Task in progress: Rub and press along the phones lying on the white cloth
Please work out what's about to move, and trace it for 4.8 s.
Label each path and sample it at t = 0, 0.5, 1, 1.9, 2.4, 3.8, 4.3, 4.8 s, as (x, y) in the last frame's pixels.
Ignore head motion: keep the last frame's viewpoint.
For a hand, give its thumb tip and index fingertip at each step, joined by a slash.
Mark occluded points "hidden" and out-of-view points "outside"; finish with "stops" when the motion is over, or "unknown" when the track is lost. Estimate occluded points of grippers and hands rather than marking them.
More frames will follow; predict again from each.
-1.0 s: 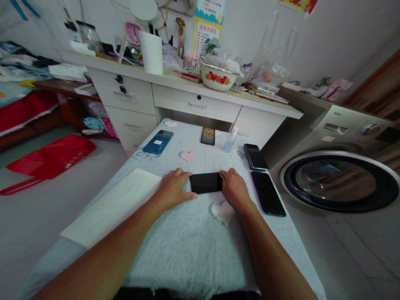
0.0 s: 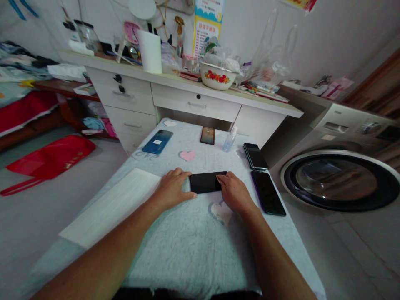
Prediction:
right hand: (221, 179)/(217, 178) (223, 180)/(220, 182) (226, 175)/(222, 175) (229, 176)/(225, 177) (231, 179)/(227, 179) (232, 179)/(228, 180) (232, 180)/(229, 182) (228, 178)/(225, 179)

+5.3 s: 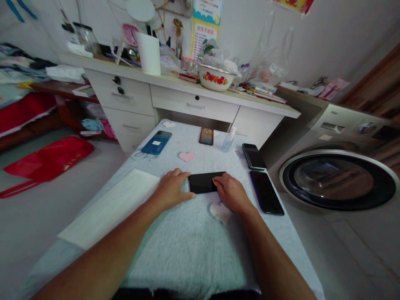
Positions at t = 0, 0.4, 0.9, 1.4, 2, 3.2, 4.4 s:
right hand: (216, 181)/(212, 181) (224, 178)/(220, 178) (222, 180)/(219, 181) (210, 187)/(207, 190) (212, 185)/(208, 184) (210, 188)/(205, 188) (212, 185)/(207, 185)

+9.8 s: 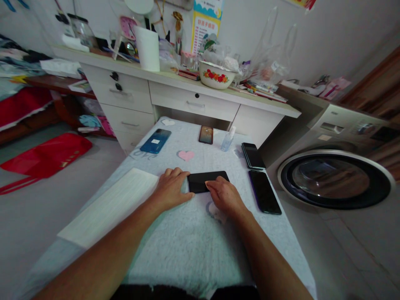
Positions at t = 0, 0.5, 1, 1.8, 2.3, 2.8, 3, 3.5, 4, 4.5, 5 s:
right hand: (210, 187)/(206, 186) (209, 187)/(207, 189) (209, 188)/(204, 189) (211, 182)/(208, 181) (204, 187)/(198, 187) (213, 181)/(207, 177) (213, 180)/(208, 179) (199, 180)/(193, 177) (195, 184)/(188, 182) (197, 192)/(191, 196) (204, 195)/(195, 196)

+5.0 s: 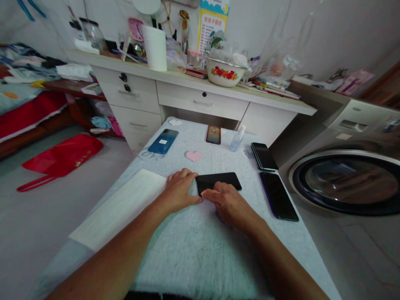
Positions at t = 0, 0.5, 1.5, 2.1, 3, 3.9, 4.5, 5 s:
right hand: (214, 198)/(204, 199) (220, 195)/(214, 195) (241, 184)/(236, 187) (237, 177)/(233, 176) (220, 187)/(215, 187) (229, 177)/(226, 179) (211, 188)/(207, 188) (227, 178)/(222, 176)

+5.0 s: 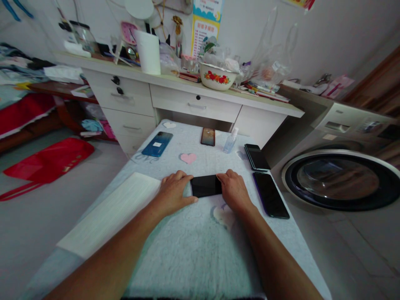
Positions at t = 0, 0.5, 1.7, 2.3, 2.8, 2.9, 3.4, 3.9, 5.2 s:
right hand: (222, 179)/(217, 177) (220, 178)/(217, 179) (199, 181)/(194, 180) (221, 175)/(216, 176) (231, 175)/(228, 177) (232, 176)/(229, 179) (236, 183)/(234, 188) (235, 180)/(231, 181) (225, 190)/(222, 194)

